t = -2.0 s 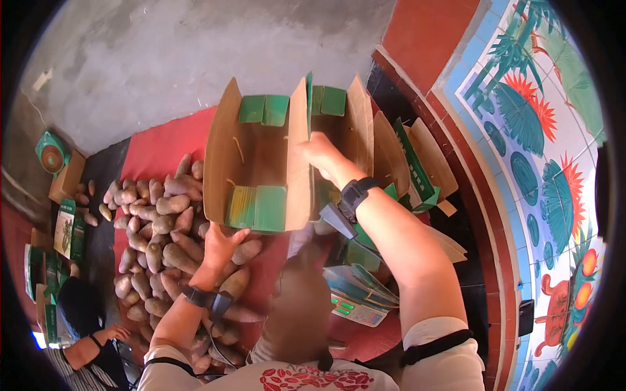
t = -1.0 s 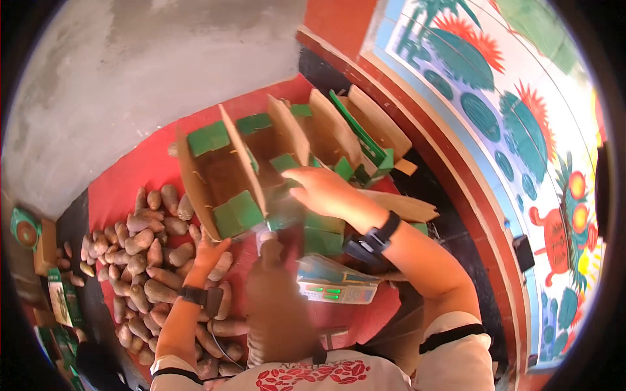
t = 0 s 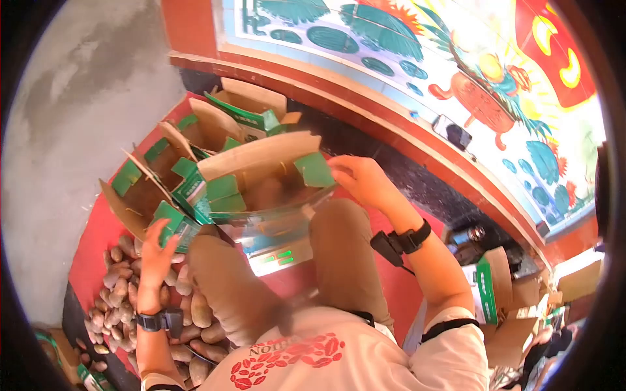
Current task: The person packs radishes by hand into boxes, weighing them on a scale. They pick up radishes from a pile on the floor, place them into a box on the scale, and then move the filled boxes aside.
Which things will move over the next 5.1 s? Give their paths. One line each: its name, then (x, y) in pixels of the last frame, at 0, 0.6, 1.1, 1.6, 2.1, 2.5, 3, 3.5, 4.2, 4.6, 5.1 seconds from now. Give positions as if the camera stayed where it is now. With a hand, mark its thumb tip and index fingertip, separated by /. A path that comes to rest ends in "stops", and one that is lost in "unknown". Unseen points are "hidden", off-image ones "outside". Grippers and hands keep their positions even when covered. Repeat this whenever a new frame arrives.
green box filled with radishes: (266, 184) (260, 177) (277, 182) (394, 203) (419, 272) (443, 256) (415, 275) (420, 272) (447, 333) (429, 334) (429, 334)
open green and white cardboard box: hidden hidden hidden hidden hidden hidden hidden hidden outside outside (474, 271)
left hand: (174, 240)/(167, 221) (238, 223)/(235, 211) (245, 220)/(237, 217) (338, 207)/(337, 205) (386, 214)/(388, 213) (251, 210)/(255, 198) (223, 239)/(222, 222) (231, 225)/(231, 211) (239, 225)/(241, 210) (244, 227)/(244, 211) (241, 231)/(240, 220)
right hand: (336, 175)/(332, 165) (290, 138)/(285, 134) (306, 154)/(305, 155) (413, 202)/(412, 202) (452, 279)/(451, 278) (430, 180)/(425, 180) (361, 241)/(363, 240) (378, 254)/(382, 251) (413, 312)/(415, 310) (433, 222)/(435, 218) (475, 232)/(487, 211)

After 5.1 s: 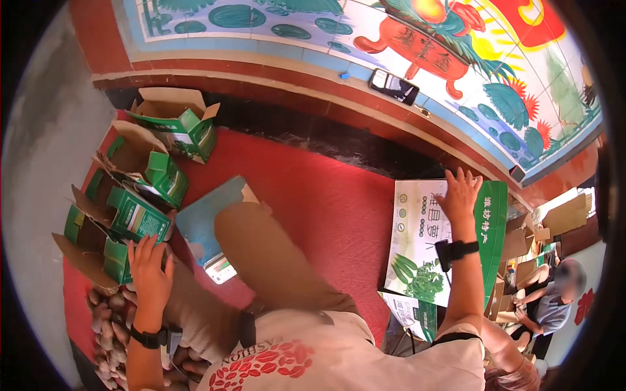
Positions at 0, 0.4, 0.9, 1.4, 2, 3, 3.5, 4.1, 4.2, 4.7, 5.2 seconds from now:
open green cardboard box: (96, 249) (96, 249) (96, 249) (96, 249) (96, 249) (96, 249) (98, 252) (102, 244) (101, 242) (96, 235) (102, 236)
open green and white cardboard box: (445, 242) (436, 240) (426, 235) (308, 180) (190, 185) (189, 206) (202, 201) (194, 199) stops
right hand: (438, 197)/(449, 171) (451, 182)/(464, 166) (438, 173)/(440, 159) (313, 132)/(318, 126) (178, 198)/(176, 197) (228, 221)/(205, 208) (234, 213)/(230, 207) (232, 209)/(222, 204) (235, 207)/(221, 205) (232, 210)/(219, 204) (229, 211)/(214, 204)

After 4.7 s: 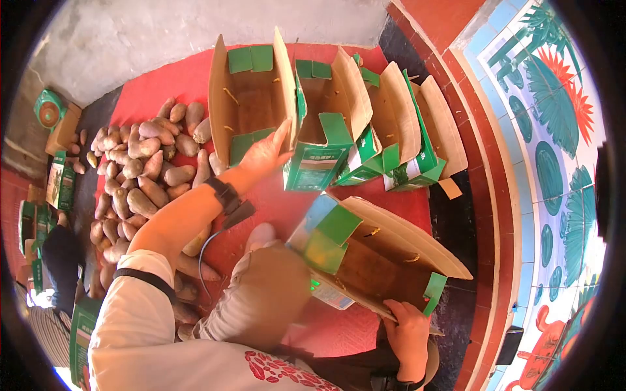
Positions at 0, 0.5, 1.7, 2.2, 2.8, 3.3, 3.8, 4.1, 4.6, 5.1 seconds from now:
open green cardboard box: (253, 106) (258, 119) (248, 105) stops
open green and white cardboard box: (377, 262) (374, 261) (374, 262) (373, 262) (374, 261) (371, 259) (368, 257) stops
open green cardboard box: (323, 122) (323, 122) (314, 102) (314, 73) (326, 98) stops
pale oblong radish: hidden hidden (312, 176) (312, 176) (314, 179) (315, 180) (295, 195) (267, 209) stops
left hand: (287, 154)/(286, 116) (288, 179)/(299, 146) (290, 106)/(285, 93) (292, 93)/(291, 81) (302, 193)/(318, 183) (297, 187)/(311, 177) (281, 197)/(302, 187) (272, 196)/(276, 180) (271, 179)/(281, 170) (276, 173)/(278, 161)
right hand: (388, 318)/(389, 304) (386, 317)/(389, 301) (391, 319)/(390, 300) (390, 317)/(389, 298) (390, 316)/(390, 297) (394, 303)/(393, 284) (394, 297)/(393, 276) (392, 296)/(392, 278) stops

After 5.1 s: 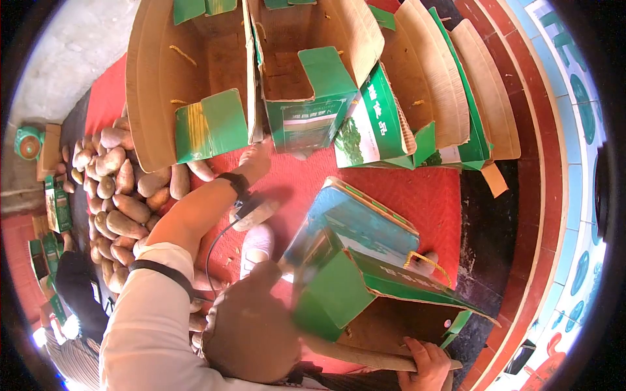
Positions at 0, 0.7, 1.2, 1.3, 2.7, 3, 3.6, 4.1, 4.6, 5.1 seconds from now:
open green cardboard box: (198, 83) (187, 88) (179, 83) stops
open green and white cardboard box: (383, 303) (382, 302) (384, 303) (384, 305) (412, 334) (422, 341) (422, 345) (413, 340) (397, 331) (389, 319)
brownish oblong radish: hidden (290, 161) (291, 161) (285, 167) (242, 249) (379, 385) (368, 344) hidden hidden hidden
left hand: (266, 159)/(267, 141) (272, 170)/(265, 157) (288, 183)/(279, 168) (274, 191)/(268, 174) (203, 277)/(190, 244) outside/(347, 389) (366, 350)/(374, 335) (226, 278)/(229, 266) (234, 275)/(237, 262) (232, 280)/(236, 273)
right hand: (405, 356)/(412, 338) (408, 351)/(415, 336) (407, 354)/(415, 337) (407, 355)/(416, 338) (393, 372)/(399, 365) (394, 369)/(400, 361) (395, 367)/(397, 361) (397, 367)/(401, 360) stops

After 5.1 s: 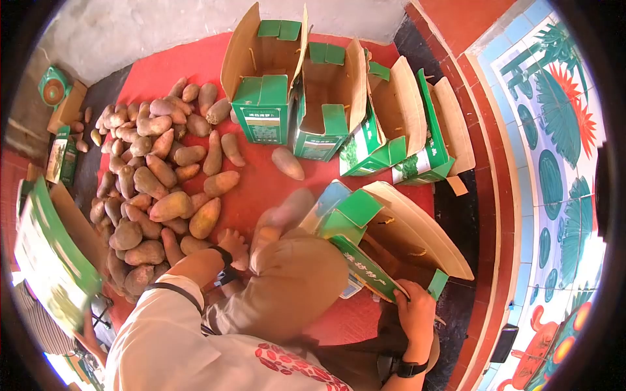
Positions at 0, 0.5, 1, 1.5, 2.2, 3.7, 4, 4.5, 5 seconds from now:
open green and white cardboard box: (386, 246) (391, 248) (403, 262) (409, 269) (400, 264) (388, 243) (389, 243) (391, 244) (397, 252)
pinkish radish: hidden (231, 238) (262, 175) (408, 254) hidden hidden hidden hidden hidden
left hand: (238, 254)/(242, 250) (232, 252)/(231, 231) (272, 207)/(259, 156) (392, 283)/(411, 231) (350, 203)/(351, 193) (284, 228)/(285, 207) (287, 226)/(285, 214) (294, 216)/(284, 210) (288, 196)/(275, 209)

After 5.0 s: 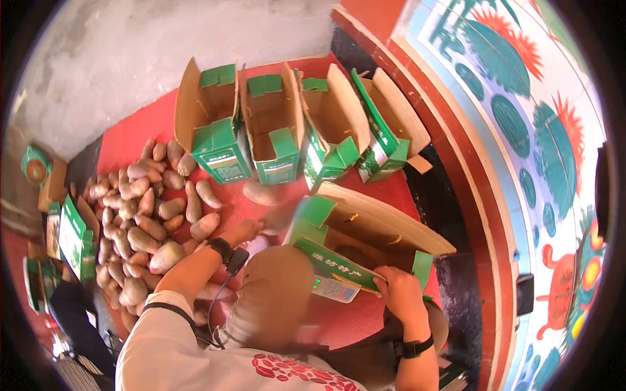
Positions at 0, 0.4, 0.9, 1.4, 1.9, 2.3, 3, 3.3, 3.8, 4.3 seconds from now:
open green and white cardboard box: (364, 242) (376, 249) (384, 252) (374, 243) (377, 238) (379, 243) (363, 247) (362, 239) (357, 234) (351, 229)
plump purple radish: hidden (237, 220) (287, 187) (319, 234) (345, 233) hidden hidden hidden hidden (341, 246)
left hand: (263, 222)/(255, 237) (229, 211)/(222, 224) (256, 166)/(244, 201) (338, 213)/(305, 239) (365, 241)/(345, 240) (357, 237)/(349, 235) (183, 251)/(186, 251) (202, 240)/(205, 242) (235, 231)/(230, 229) (233, 210)/(236, 205)
right hand: (378, 280)/(378, 274) (374, 285)/(377, 279) (379, 274)/(376, 272) (370, 274)/(370, 273) (369, 272)/(369, 271) (372, 271)/(371, 269) (367, 270)/(370, 268) (366, 268)/(371, 267) (369, 273)/(370, 273) (370, 279)/(367, 270)

